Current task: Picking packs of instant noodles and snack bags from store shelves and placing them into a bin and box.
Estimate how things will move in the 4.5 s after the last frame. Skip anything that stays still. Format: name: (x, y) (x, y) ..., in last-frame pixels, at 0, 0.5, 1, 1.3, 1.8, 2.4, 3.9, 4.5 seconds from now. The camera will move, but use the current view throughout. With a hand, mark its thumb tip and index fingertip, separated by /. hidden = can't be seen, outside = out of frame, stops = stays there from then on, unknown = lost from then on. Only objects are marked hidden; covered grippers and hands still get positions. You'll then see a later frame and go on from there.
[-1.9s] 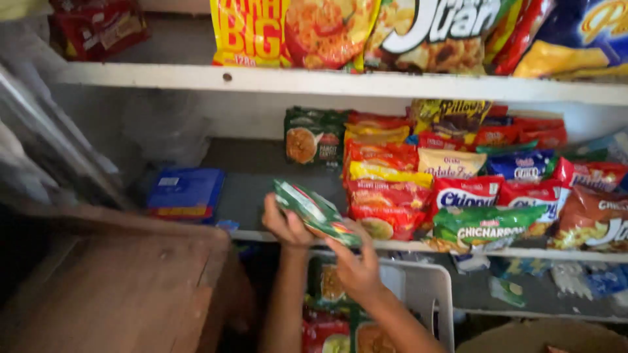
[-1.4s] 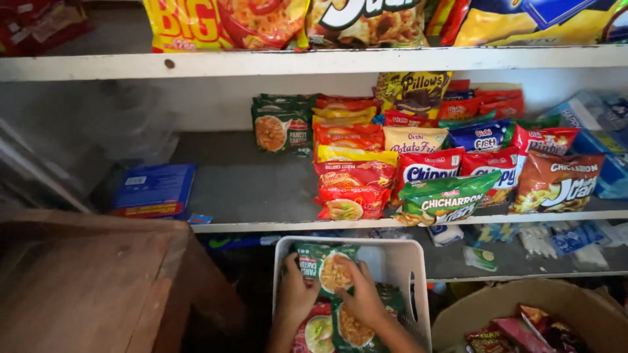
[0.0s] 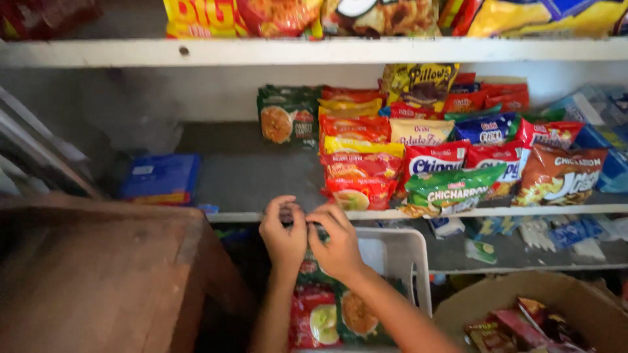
green pancit canton noodle pack: (289, 123) (289, 123) (282, 125) (283, 132) (269, 141) (361, 283) (312, 252) (312, 252)
left hand: (298, 207)/(295, 197) (275, 151)/(260, 146) (288, 132)/(248, 125) (278, 133)/(248, 130) (267, 143)/(253, 147) (347, 292)/(316, 265) (295, 195)/(289, 185) (274, 126)/(260, 119)
right hand: (312, 225)/(310, 215) (286, 157)/(289, 139) (280, 147)/(308, 120) (277, 152)/(312, 119) (290, 160)/(296, 150) (388, 290)/(395, 271) (315, 214)/(309, 198) (287, 156)/(295, 132)

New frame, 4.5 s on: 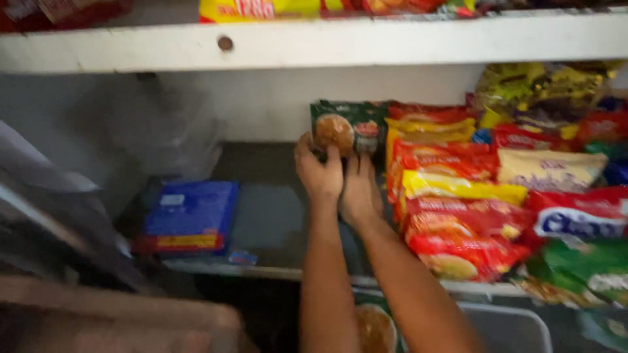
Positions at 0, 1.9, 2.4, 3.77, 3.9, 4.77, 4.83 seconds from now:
green pancit canton noodle pack: (347, 131) outside (371, 325) (361, 326) stops
green pancit canton noodle pack: hidden (350, 122) (350, 122) (350, 122) (350, 122) (310, 127) (303, 134)
left hand: (329, 145)/(311, 134) outside outside/(361, 319) (316, 149)/(310, 146) (325, 137)/(306, 131) (314, 141)/(291, 139) (299, 148)/(272, 149)
right hand: (340, 184)/(353, 153) outside (370, 351)/(405, 311) (342, 175)/(358, 160) (340, 175)/(358, 156) (334, 185)/(351, 162) (331, 190)/(347, 165)

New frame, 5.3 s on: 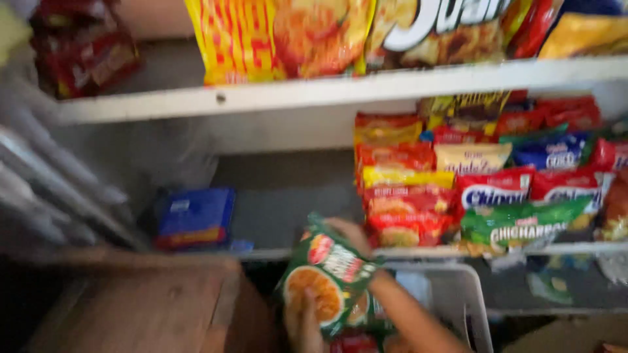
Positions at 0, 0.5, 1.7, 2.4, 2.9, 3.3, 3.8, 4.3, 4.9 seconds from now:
green pancit canton noodle pack: (326, 277) outside (388, 350) (432, 334) (434, 293) (414, 291) (480, 338) stops
red chicken noodle pack: (408, 230) (408, 230) (408, 230) (408, 230) (408, 230) (408, 230) (408, 230) (411, 244) (453, 307)
left hand: (307, 292)/(309, 283) outside outside/(355, 311) (408, 352)/(399, 317) (432, 295)/(411, 282) (427, 288)/(423, 303) (416, 305)/(409, 285) (401, 254)/(388, 240) (450, 325)/(438, 301)
right hand: (326, 235)/(316, 234) outside (432, 347)/(437, 318) (435, 345)/(445, 316) (434, 315)/(434, 301) (409, 310)/(411, 296) (447, 316)/(448, 287) (428, 297)/(434, 255) (469, 328)/(471, 312)

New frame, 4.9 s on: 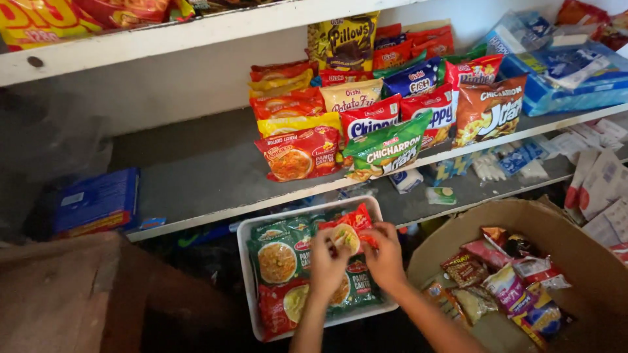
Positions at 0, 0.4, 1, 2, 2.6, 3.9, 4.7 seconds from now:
red chicken noodle pack: (347, 231) (335, 222) (332, 226) (319, 242) (319, 242) hidden hidden
dark red pancit canton noodle pack: (299, 155) (299, 155) (299, 155) (294, 159) (288, 161) (334, 237) (335, 232)
left hand: (347, 247)/(337, 231) (342, 235)/(341, 227) (351, 222)/(330, 224) (260, 164)/(246, 154) (265, 165)/(251, 161) (330, 256)/(314, 230) (342, 260)/(338, 242)
right hand: (362, 245)/(362, 232) (343, 239)/(341, 230) (342, 237)/(338, 227) (300, 177)/(307, 144) (291, 179)/(296, 148) (351, 242)/(345, 235) (350, 253)/(344, 238)

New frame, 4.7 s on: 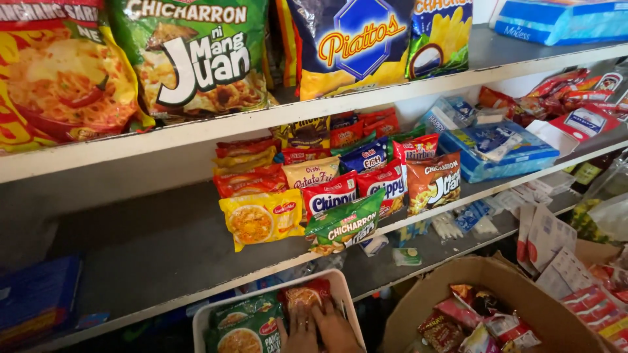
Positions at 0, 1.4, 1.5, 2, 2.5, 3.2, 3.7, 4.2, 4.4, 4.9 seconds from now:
dark red pancit canton noodle pack: (305, 298) (304, 311) (304, 311) (304, 311) (304, 311) (304, 311) hidden hidden hidden hidden
yellow pancit canton noodle pack: (263, 219) (243, 229) (242, 228) (237, 237) (235, 244) (293, 312) (316, 315) (313, 305) (310, 300) (296, 322)
left hand: (314, 330)/(309, 309) (248, 235)/(220, 225) (247, 236)/(217, 226) (236, 242)/(217, 231) (233, 248)/(217, 237) (286, 311)/(263, 293) (315, 339)/(314, 320) (315, 342)/(312, 311) (317, 340)/(310, 312) (313, 347)/(311, 314)
right hand: (322, 323)/(315, 306) (256, 253)/(275, 210) (254, 252)/(274, 209) (254, 255)/(263, 210) (260, 256)/(255, 221) (305, 314)/(325, 271) (323, 321)/(327, 295) (328, 326)/(326, 301) (323, 327)/(323, 294) (315, 331)/(312, 304)

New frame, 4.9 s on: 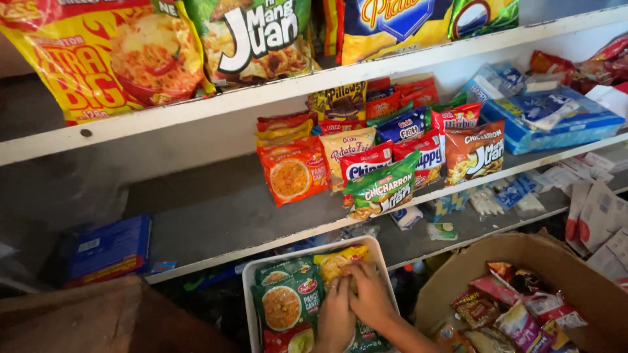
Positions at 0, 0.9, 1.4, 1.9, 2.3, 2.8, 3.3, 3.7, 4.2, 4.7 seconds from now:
orange pancit canton noodle pack: (295, 172) (291, 179) (284, 187) (283, 190) (290, 199) (339, 275) (333, 262) (333, 258) (332, 272) (332, 272)
left hand: (346, 303)/(345, 275) (276, 192)/(265, 190) (276, 206)/(259, 193) (276, 202)/(258, 193) (274, 212)/(257, 202) (322, 283)/(311, 272) (332, 302)/(330, 287) (335, 301)/(333, 276) (339, 300)/(328, 273) (291, 206)/(276, 187)
right hand: (349, 289)/(347, 265) (297, 208)/(316, 167) (303, 207)/(305, 179) (300, 207)/(306, 181) (307, 217)/(319, 199) (360, 290)/(363, 264) (349, 296)/(349, 275) (350, 291)/(349, 267) (347, 292)/(348, 270) (300, 209)/(291, 189)

